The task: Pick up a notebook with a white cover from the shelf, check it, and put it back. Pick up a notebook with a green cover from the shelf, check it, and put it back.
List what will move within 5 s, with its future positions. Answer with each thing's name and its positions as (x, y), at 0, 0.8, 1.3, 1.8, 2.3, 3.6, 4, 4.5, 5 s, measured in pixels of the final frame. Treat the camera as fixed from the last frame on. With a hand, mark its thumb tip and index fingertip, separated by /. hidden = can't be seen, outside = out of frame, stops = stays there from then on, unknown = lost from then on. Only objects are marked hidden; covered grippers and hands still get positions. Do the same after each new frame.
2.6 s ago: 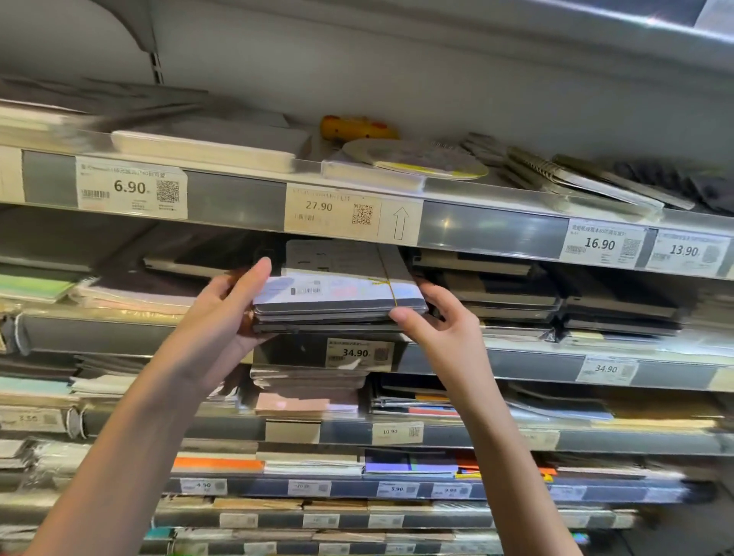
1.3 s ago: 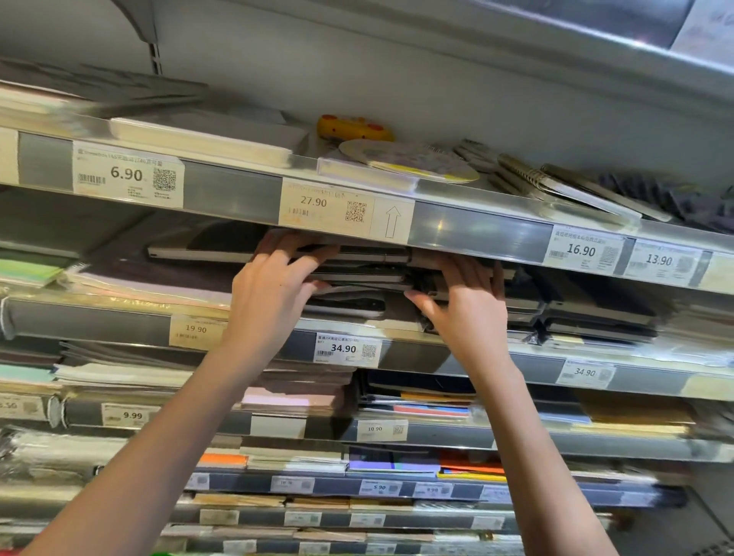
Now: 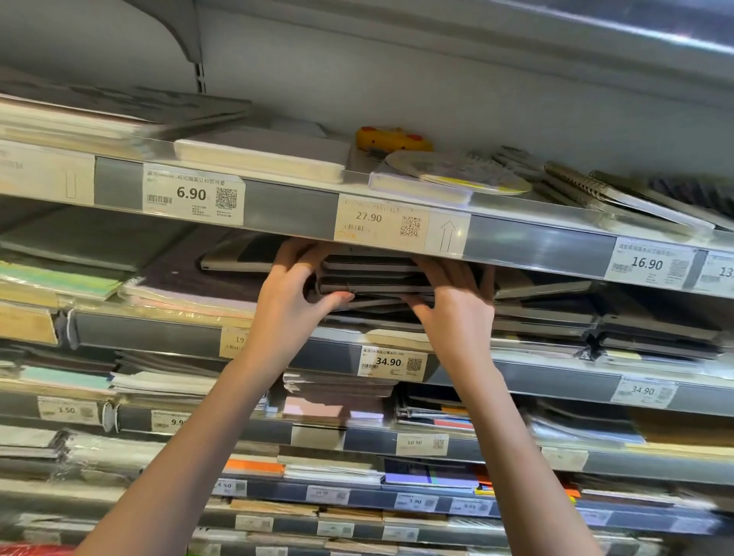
black patterned notebook with tan band: (243, 254) (243, 254) (265, 259) (258, 277) (276, 304) (546, 482) (638, 480) (637, 463) (684, 415)
RELAXED cartoon notebook: (373, 264) (390, 260) (388, 258) (394, 256) stops
stack of dark notebooks: (373, 285) (386, 283) (382, 281) (391, 283) stops
left hand: (348, 290)/(329, 258) (346, 281)/(323, 242) (285, 270)/(274, 258) (289, 315)/(289, 297) (320, 351)/(318, 324) (543, 391)/(548, 337) (619, 409)/(607, 394) (596, 391)/(595, 393) (623, 348)/(619, 365)
right hand: (409, 296)/(416, 250) (421, 281)/(439, 255) (405, 282)/(426, 259) (407, 278)/(428, 257) (357, 326)/(344, 312) (625, 406)/(624, 377) (702, 397)/(696, 368) (717, 402)/(720, 379) outside

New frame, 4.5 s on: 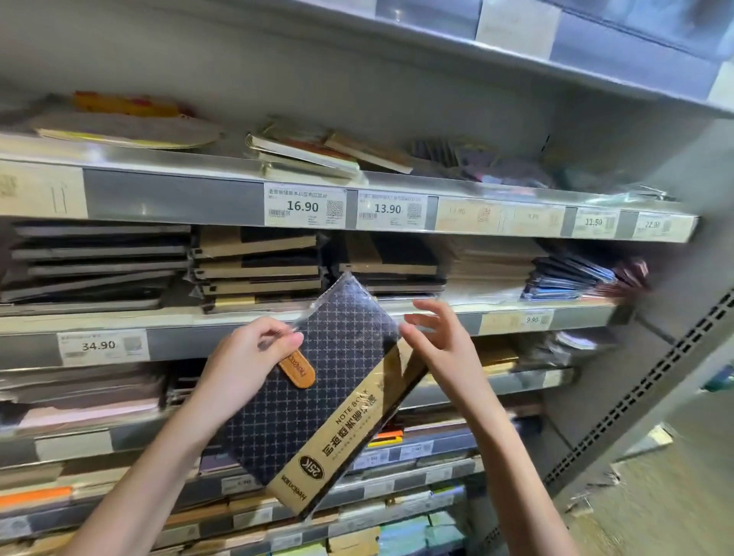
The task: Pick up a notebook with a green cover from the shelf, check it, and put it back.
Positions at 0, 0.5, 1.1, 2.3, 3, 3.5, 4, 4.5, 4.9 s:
black patterned notebook with tan band: (325, 392) (373, 341) (391, 309) (390, 258) (392, 249) (399, 249) (395, 244) (395, 242) (397, 248)
left hand: (302, 334)/(301, 336) (329, 291)/(339, 308) (386, 350)/(376, 289) (370, 284)/(386, 266) (361, 278)/(374, 263) (352, 292)/(377, 262) (352, 256)/(367, 267) (356, 253)/(367, 258) (375, 257)/(385, 252)
right hand: (400, 324)/(412, 305) (420, 354)/(429, 319) (434, 312)/(435, 277) (427, 279)/(427, 259) (431, 279)/(443, 261) (442, 275)/(456, 261) (414, 293)/(415, 278) (419, 281)/(413, 275) (433, 317)/(426, 303)

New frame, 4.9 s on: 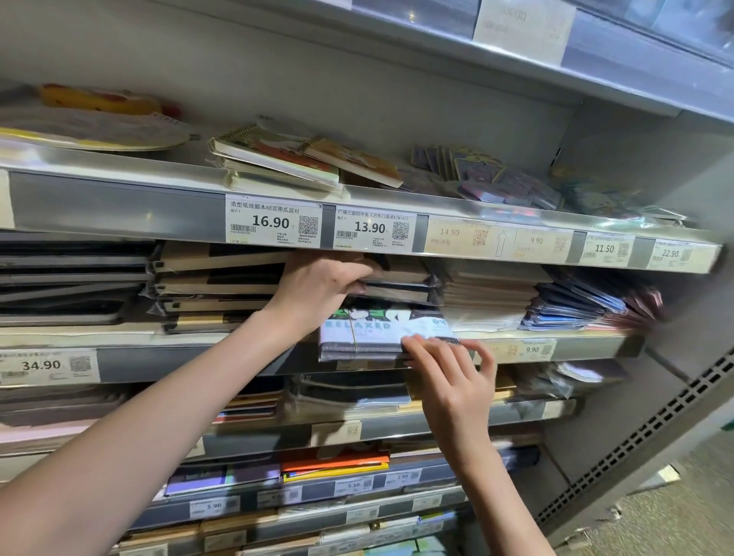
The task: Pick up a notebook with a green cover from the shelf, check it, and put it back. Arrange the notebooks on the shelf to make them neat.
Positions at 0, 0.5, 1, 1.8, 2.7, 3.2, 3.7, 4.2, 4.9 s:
RELAXED cartoon notebook: (384, 330) (388, 335) (389, 351) (391, 393) (201, 371) (48, 306) (37, 264) (40, 249) outside
left hand: (359, 277)/(371, 271) (359, 299)/(370, 282) (365, 304)/(374, 290) (338, 398)/(353, 383) (134, 408)/(147, 358) (16, 387)/outside outside outside outside
right hand: (420, 346)/(413, 330) (411, 363)/(417, 334) (425, 390)/(427, 359) (437, 439)/(434, 413) (257, 444)/(260, 395) (115, 353)/(112, 319) (73, 292)/(109, 253) (79, 265)/(115, 253) outside/(91, 254)

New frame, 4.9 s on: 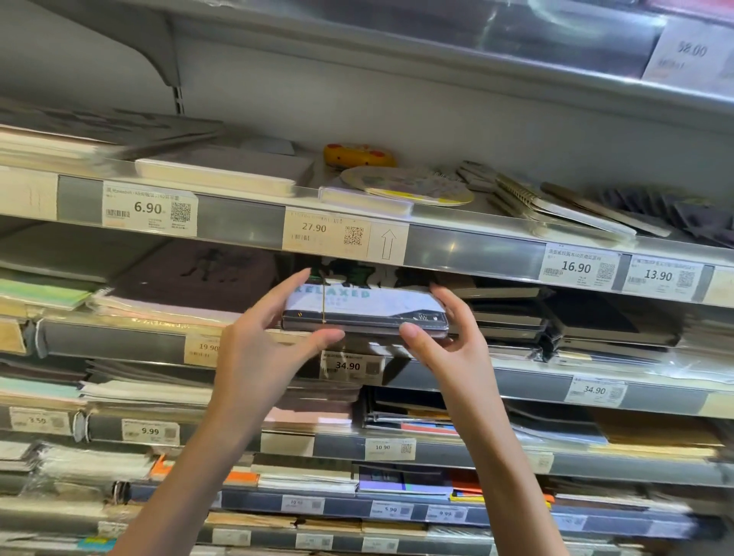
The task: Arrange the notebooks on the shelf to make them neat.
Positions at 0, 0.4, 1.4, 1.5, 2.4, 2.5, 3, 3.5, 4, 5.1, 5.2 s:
RELAXED cartoon notebook: (365, 298) (392, 312) (493, 333) (490, 336) (486, 346) (492, 351) (582, 376) (530, 428) (500, 415) (361, 291) (360, 285)
RELAXED cartoon notebook: hidden hidden (333, 323) (331, 324) (320, 328) (321, 332) (389, 345) (436, 472) (431, 463) (355, 313) (353, 307)
left hand: (342, 337)/(310, 265) (354, 341)/(312, 275) (365, 351)/(335, 314) (378, 380)/(345, 325) (327, 395)/(375, 332) (335, 402)/(381, 341) (459, 459)/(432, 424) (505, 527)/(468, 468) (518, 514)/(443, 438) (324, 293)/(314, 295) (319, 284)/(306, 289)
right hand: (400, 325)/(425, 285) (444, 339)/(468, 302) (553, 375)/(577, 338) (552, 381)/(576, 343) (550, 405)/(565, 366) (557, 415)/(561, 375) (682, 483)/(645, 413) (608, 485)/(630, 441) (568, 492)/(571, 441) (401, 310)/(424, 281) (390, 312)/(417, 278)

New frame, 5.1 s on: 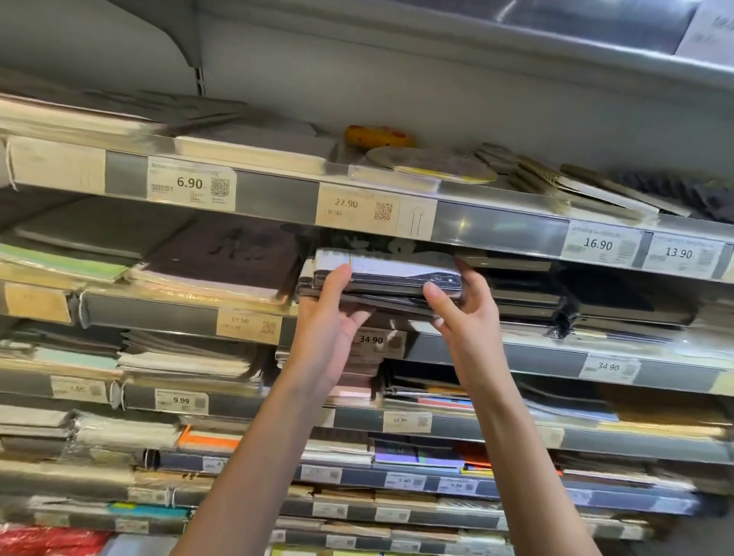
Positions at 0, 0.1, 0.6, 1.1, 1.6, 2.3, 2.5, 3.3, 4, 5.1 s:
RELAXED cartoon notebook: (388, 266) (386, 261) (382, 245) (375, 246) (362, 240) (339, 236) (337, 237) (352, 238) (364, 240) (360, 238)
RELAXED cartoon notebook: (373, 292) (371, 286) (373, 264) (372, 259) (355, 255) (333, 251) (331, 253) (347, 254) (361, 255) (355, 252)
stack of dark notebooks: (376, 278) (376, 278) (376, 278) (367, 278) (358, 275) (346, 272) (347, 272) (352, 276) stops
left hand: (354, 266)/(340, 271) (349, 258)/(333, 265) (348, 257)/(316, 246) (353, 265)/(332, 225) (325, 248)/(308, 233) (309, 261)/(281, 225) (316, 267)/(278, 224) (312, 280)/(291, 243) (325, 270)/(305, 228) (307, 250)/(298, 231)
right hand: (426, 285)/(447, 258) (415, 287)/(440, 255) (412, 271)/(430, 260) (412, 262)/(433, 252) (408, 268)/(417, 272) (402, 290)/(413, 264) (393, 278)/(420, 247) (372, 310)/(418, 270) (395, 282)/(429, 249) (411, 274)/(415, 265)

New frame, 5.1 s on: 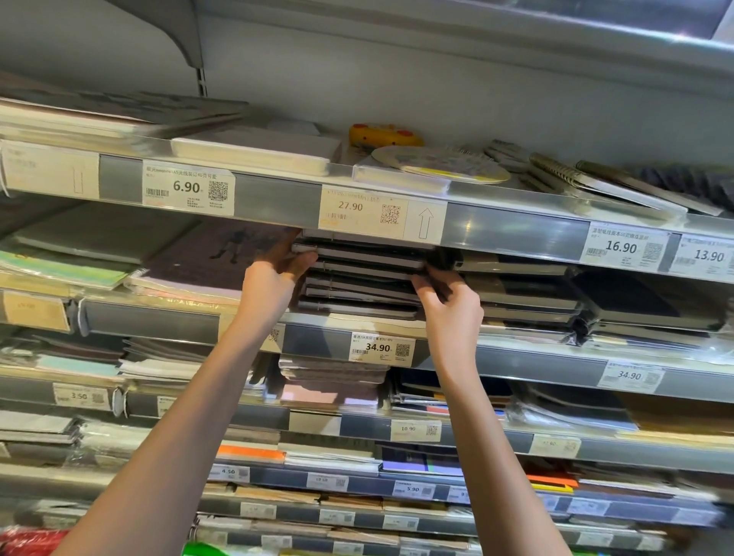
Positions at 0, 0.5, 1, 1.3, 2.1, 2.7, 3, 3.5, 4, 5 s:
RELAXED cartoon notebook: (367, 241) (367, 242) (362, 247) (357, 248) (357, 240) (365, 243) (364, 245) (356, 245) (361, 251) (336, 242)
RELAXED cartoon notebook: (361, 256) (364, 256) (362, 264) (357, 264) (355, 256) (359, 260) (358, 266) (356, 267) (360, 271) (333, 259)
stack of dark notebooks: (361, 281) (363, 281) (360, 287) (357, 286) (358, 280) (361, 285) (359, 289) (358, 291) (359, 295) (331, 285)
left hand: (311, 254)/(303, 235) (311, 257)/(307, 235) (327, 274)/(306, 239) (316, 293)/(300, 232) (321, 301)/(295, 227) (329, 275)/(294, 246) (314, 274)/(292, 280) (312, 255)/(308, 255) (313, 257)/(310, 261) (583, 317)/(590, 300)
right hand: (420, 278)/(424, 269) (417, 290)/(432, 252) (411, 285)/(430, 248) (407, 288)/(426, 251) (402, 291)/(423, 264) (405, 297)/(430, 277) (402, 304)/(426, 277) (392, 298)/(411, 270) (408, 290)/(426, 251) (670, 335)/(690, 315)

